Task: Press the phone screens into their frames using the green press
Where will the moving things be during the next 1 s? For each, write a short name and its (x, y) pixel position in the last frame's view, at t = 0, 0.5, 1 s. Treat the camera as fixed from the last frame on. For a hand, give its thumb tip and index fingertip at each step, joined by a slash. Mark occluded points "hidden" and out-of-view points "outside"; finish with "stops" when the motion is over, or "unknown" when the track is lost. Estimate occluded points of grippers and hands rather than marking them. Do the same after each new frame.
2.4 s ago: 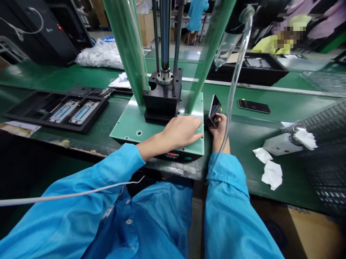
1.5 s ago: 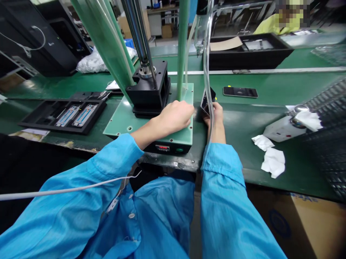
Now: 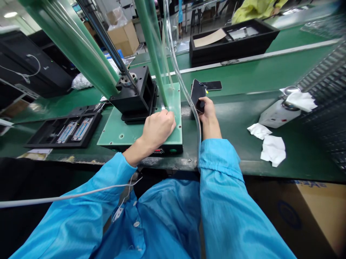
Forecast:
black phone with yellow tab: (198, 95) (198, 95) (236, 66)
left hand: (170, 119)/(168, 121) (163, 143)/(163, 134) (142, 129)/(140, 114)
right hand: (198, 98)/(202, 99) (199, 99)/(202, 98) (232, 87)/(236, 87)

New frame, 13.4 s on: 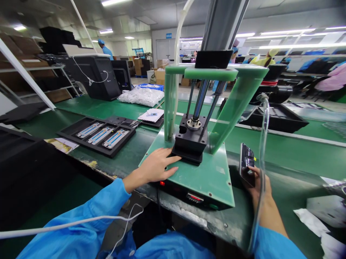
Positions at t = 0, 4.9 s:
right hand: (247, 168)/(249, 165) outside

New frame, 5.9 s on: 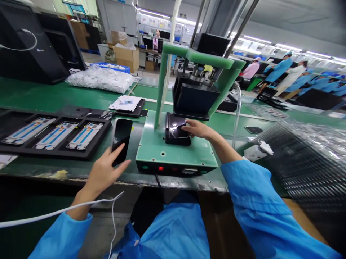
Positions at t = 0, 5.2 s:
black phone with yellow tab: (121, 141) (273, 157)
left hand: (127, 158)/(125, 143) (164, 159)/(163, 158)
right hand: (181, 128)/(180, 128) (259, 163)/(254, 154)

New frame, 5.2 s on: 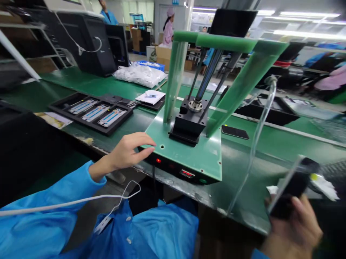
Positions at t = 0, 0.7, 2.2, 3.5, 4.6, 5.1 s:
black phone with yellow tab: (292, 187) (241, 158) (236, 154) stops
black phone with yellow tab: (235, 132) (235, 132) hidden (225, 155) (238, 149) hidden
left hand: (154, 147)/(156, 147) (176, 150)/(179, 139) (173, 148)/(179, 140) (174, 148)/(179, 138) (174, 148)/(177, 138) (177, 152)/(181, 140)
right hand: (291, 199)/(286, 185) (239, 169)/(241, 162) (225, 124)/(229, 124) (223, 166)/(230, 166) (235, 146)/(229, 146) unknown

